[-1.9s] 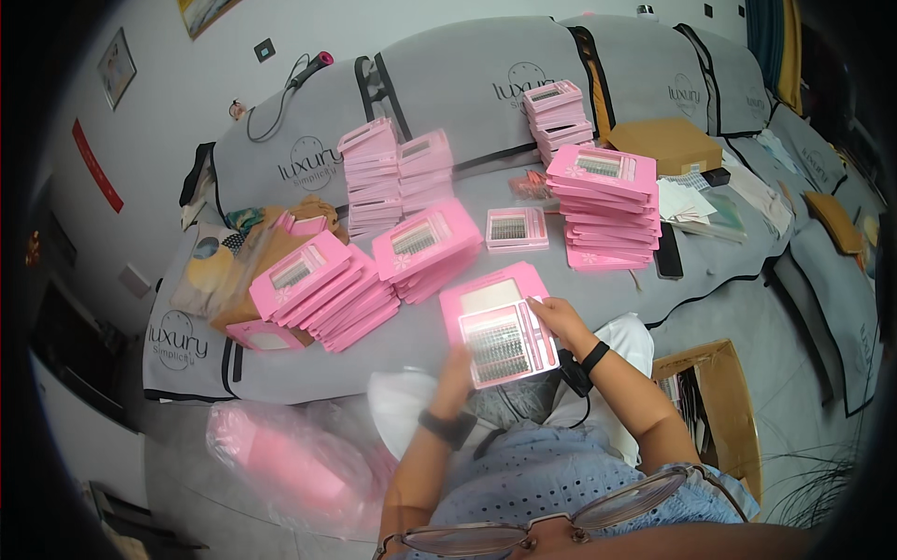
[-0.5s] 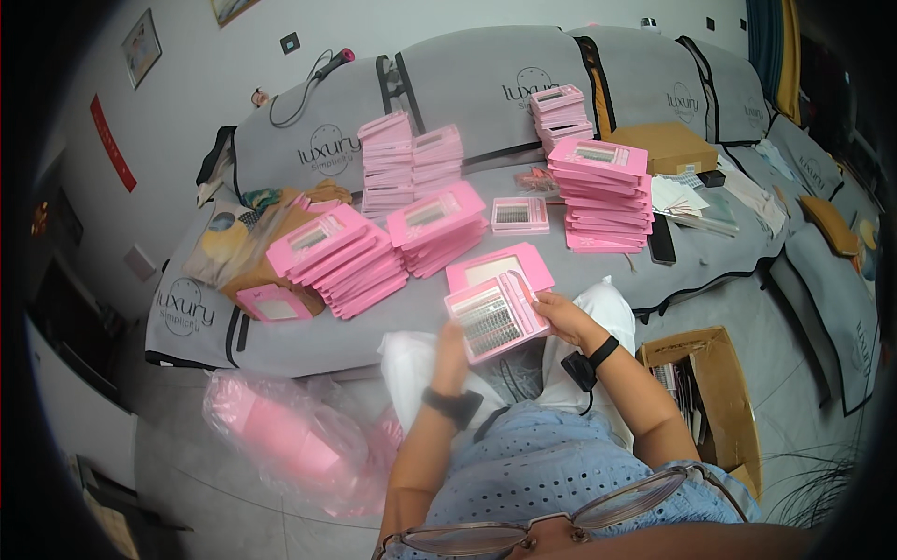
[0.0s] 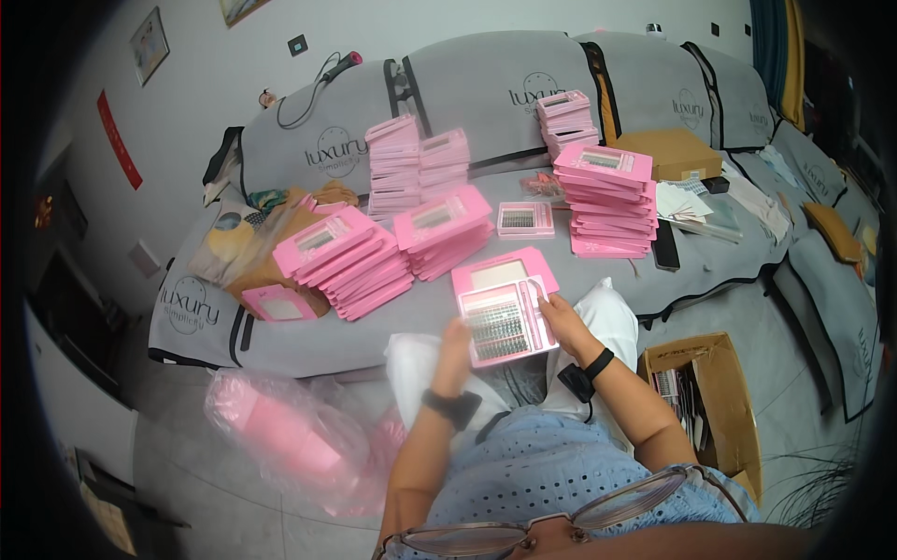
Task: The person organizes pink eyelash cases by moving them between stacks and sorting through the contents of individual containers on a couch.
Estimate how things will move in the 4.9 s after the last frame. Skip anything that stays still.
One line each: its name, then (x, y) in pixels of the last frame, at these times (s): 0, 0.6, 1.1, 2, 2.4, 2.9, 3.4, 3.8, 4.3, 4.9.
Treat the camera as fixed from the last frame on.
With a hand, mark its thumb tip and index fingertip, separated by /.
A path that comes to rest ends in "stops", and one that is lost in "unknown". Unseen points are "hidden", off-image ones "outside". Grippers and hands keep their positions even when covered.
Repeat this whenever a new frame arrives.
pink eyelash tray: (506, 321) (540, 302) (604, 272) (587, 260) (573, 273) (579, 285) (581, 295) (570, 297) (527, 296) (505, 285)
pink windowed sleeve: (502, 274) (498, 278) (505, 281) (500, 284) (501, 283) (511, 292) (509, 302) (510, 302) (520, 297) (504, 285)
left hand: (469, 324)/(478, 317) (477, 315)/(488, 314) (511, 318)/(495, 278) (495, 329)/(484, 287) (495, 325)/(480, 284) (491, 324)/(492, 286) (474, 333)/(494, 301) (474, 331)/(494, 299) (485, 328)/(499, 301) (485, 321)/(495, 299)
right hand: (539, 300)/(532, 306) (572, 300)/(563, 298) (629, 275)/(623, 271) (614, 265)/(610, 262) (600, 271)/(593, 271) (607, 283)/(599, 281) (612, 292)/(601, 292) (600, 294)/(590, 292) (567, 291)/(556, 293) (543, 289)/(535, 287)

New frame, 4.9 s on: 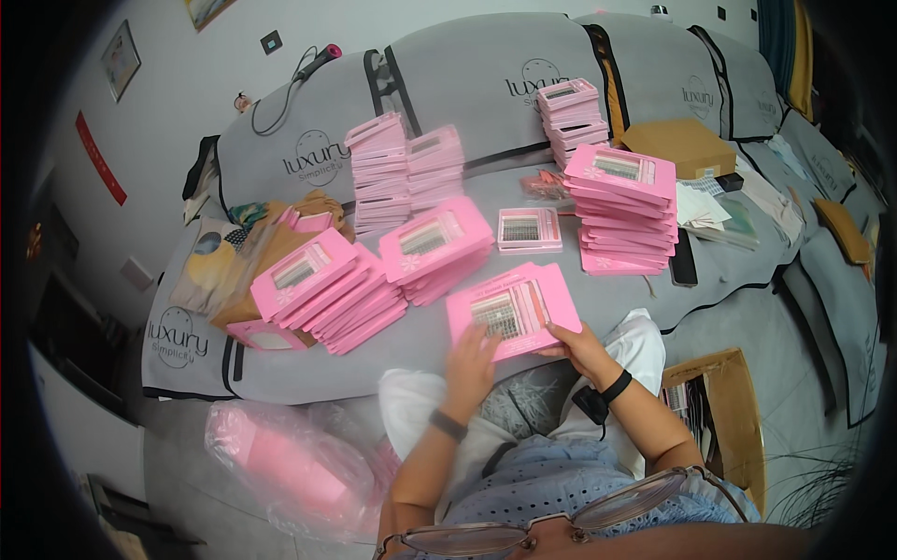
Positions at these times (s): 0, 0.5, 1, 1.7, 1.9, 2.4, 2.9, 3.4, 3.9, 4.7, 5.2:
pink eyelash tray: (507, 315) (426, 230) stops
pink windowed sleeve: (506, 316) (432, 231) stops
pink eyelash tray: (528, 228) (528, 228) (528, 228) (528, 228) (528, 228) (528, 228) (528, 228) (528, 228) (529, 233) (575, 271) (593, 285)
pink windowed sleeve: (500, 280) (500, 280) (503, 297) (505, 301) (504, 303) stops
left hand: (486, 357)/(496, 334) (410, 283)/(416, 260) (424, 272)/(408, 253) (508, 361)/(499, 325) (511, 359)/(501, 327) (501, 361)/(505, 337) (512, 369)/(502, 341) (505, 362)/(496, 336) (489, 360)/(480, 332) (480, 358)/(469, 329) (472, 359)/(474, 331)
right hand: (550, 322)/(541, 315) (537, 257)/(521, 252) (550, 308)/(553, 294) (534, 347)/(527, 322) (539, 346)/(528, 324) (507, 328)/(506, 300) (511, 342)/(507, 313) (536, 282)/(536, 277) (560, 242)/(561, 244) (618, 284)/(623, 269) (634, 293)/(636, 283)

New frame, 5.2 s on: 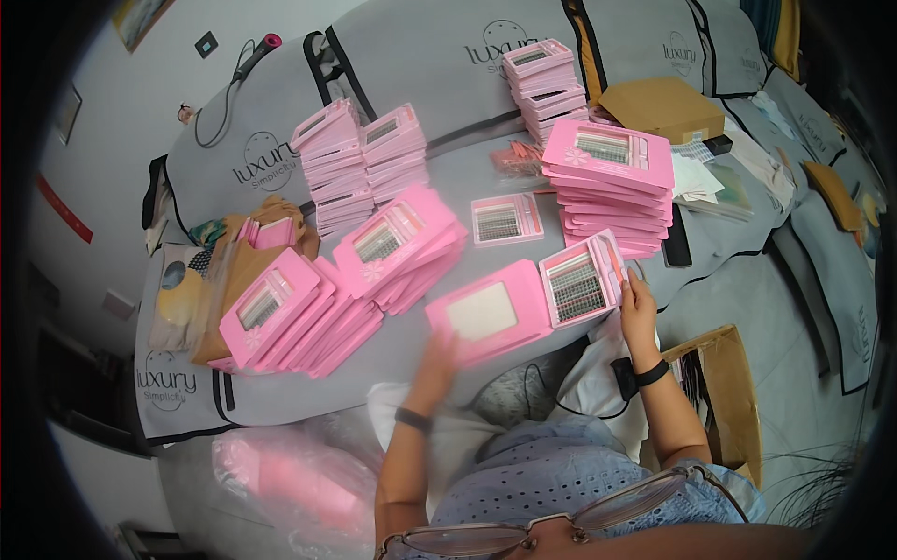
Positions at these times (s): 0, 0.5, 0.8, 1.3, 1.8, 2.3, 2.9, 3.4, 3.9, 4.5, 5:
pink eyelash tray: (582, 279) (571, 281) (560, 284) (550, 293) (544, 300) (549, 298) (512, 311) (493, 306) (493, 306) (387, 231) (387, 232)
pink windowed sleeve: (484, 312) (481, 312) (480, 307) (477, 314) (471, 321) (465, 323) (489, 318) (495, 310) (497, 309) (392, 233) (393, 235)
pink windowed sleeve: (519, 342) (519, 342) (519, 342) (519, 342) (519, 342) (519, 342) (519, 342) (519, 342) (519, 342) (519, 342) (487, 313)
left hand: (459, 362)/(457, 333) (459, 363)/(451, 332) (459, 362)/(455, 333) (430, 341)/(416, 331) (420, 346)/(418, 343) (410, 348)/(408, 346) (436, 347)/(431, 343) (447, 345)/(439, 337) (448, 345)/(435, 332) (351, 291)/(310, 281) (500, 361)/(488, 329)
right hand: (626, 284)/(627, 270) (618, 288)/(618, 274) (604, 291)/(599, 281) (590, 295)/(582, 287) (583, 303)/(572, 294) (591, 301)/(580, 291) (568, 308)/(554, 298) (559, 306)/(539, 316) (544, 322)/(538, 331) (429, 230)/(433, 230) (523, 351)/(514, 322)

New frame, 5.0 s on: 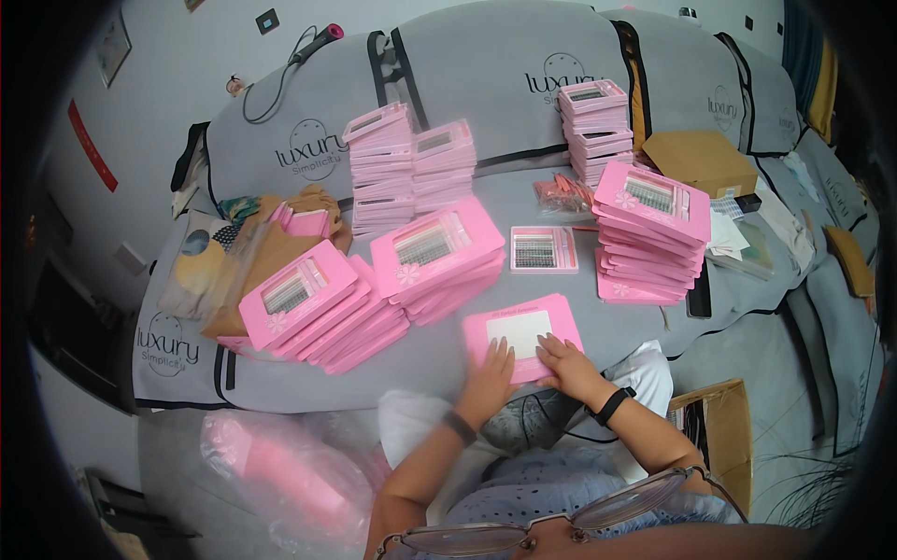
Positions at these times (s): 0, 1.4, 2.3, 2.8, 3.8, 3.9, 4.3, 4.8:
pink eyelash tray: (542, 251) (542, 251) (542, 251) (542, 251) (580, 256) (586, 262) (615, 311) (595, 331)
right hand: (542, 379)/(538, 350) (521, 365)/(524, 335) (548, 367)/(542, 336) (567, 280)/(570, 270) (602, 290)/(613, 264) (611, 294)/(624, 265) (638, 329)/(655, 298) (617, 340)/(622, 314)

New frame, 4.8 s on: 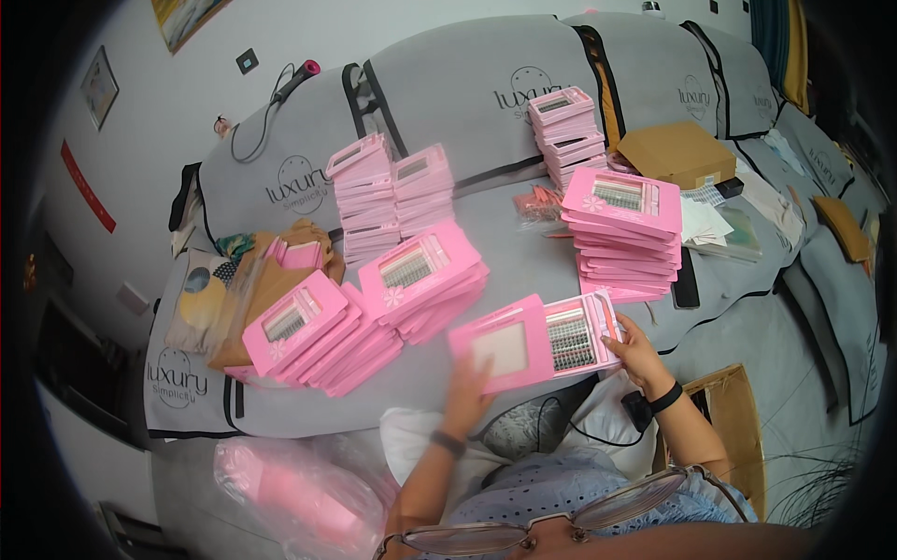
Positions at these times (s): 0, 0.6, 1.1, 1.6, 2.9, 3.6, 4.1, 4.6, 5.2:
pink eyelash tray: (580, 335) (538, 351) (536, 357) (536, 361) (534, 361) (534, 361) (530, 356) (513, 354) (514, 349)
pink windowed sleeve: (500, 349) (520, 356) (518, 362) (519, 364) (518, 363) (517, 363) (513, 360) (515, 355) (516, 351)
left hand: (493, 391)/(490, 357) (497, 391)/(504, 362) (497, 394)/(500, 365) (497, 395)/(500, 367) (496, 397)/(499, 368) (495, 397)/(499, 368) (491, 396)/(494, 365) (506, 397)/(485, 361) (476, 385)/(451, 366)
right hand: (603, 340)/(606, 315) (577, 345)/(576, 327) (572, 325)/(569, 334) (567, 326)/(569, 330) (563, 322)/(563, 330) (568, 330)/(565, 334) (564, 351)/(558, 336) (568, 336)/(541, 343) (556, 351)/(553, 339)

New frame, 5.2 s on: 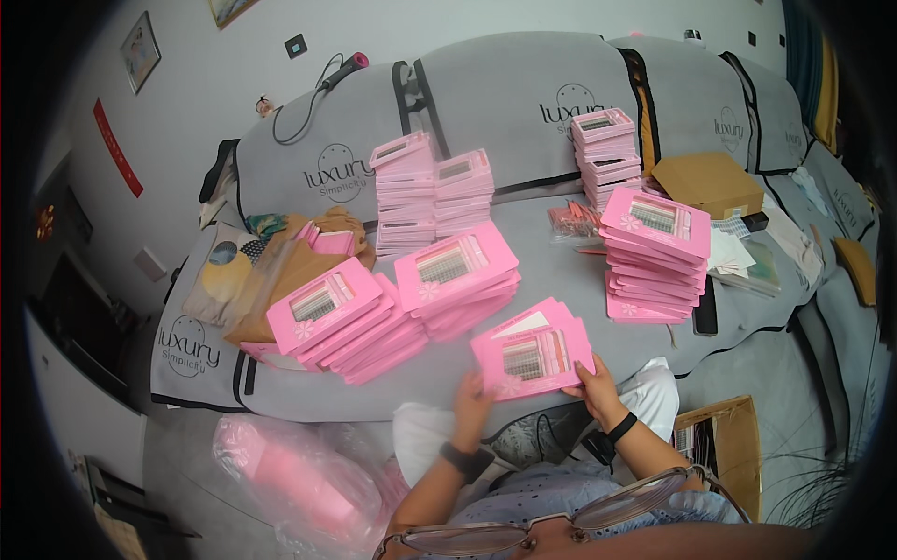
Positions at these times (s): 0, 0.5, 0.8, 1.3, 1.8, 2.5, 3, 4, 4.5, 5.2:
pink eyelash tray: (534, 358) (520, 349) (496, 351) (444, 263) stops
pink windowed sleeve: (535, 360) (521, 352) (499, 354) (448, 266) stops
pink windowed sleeve: (521, 325) (521, 325) (521, 325) (521, 325) (525, 338) (526, 343) (527, 338) (532, 345) (533, 346) (509, 334)
left hand: (494, 389)/(471, 368) (481, 389)/(476, 370) (462, 403)/(462, 390) (422, 317)/(393, 304) (528, 386)/(513, 360) (521, 396)/(514, 371) (526, 390)/(520, 361) (519, 403)/(531, 379) (522, 400)/(533, 378) (512, 381)/(527, 364)
right hand: (577, 363)/(574, 351) (560, 369)/(551, 362) (539, 379)/(535, 368) (497, 261)/(509, 244) (548, 378)/(547, 347) (554, 381)/(547, 362) (546, 384)/(543, 354) (522, 363)/(522, 336) (548, 384)/(544, 355) (548, 382)/(546, 354)

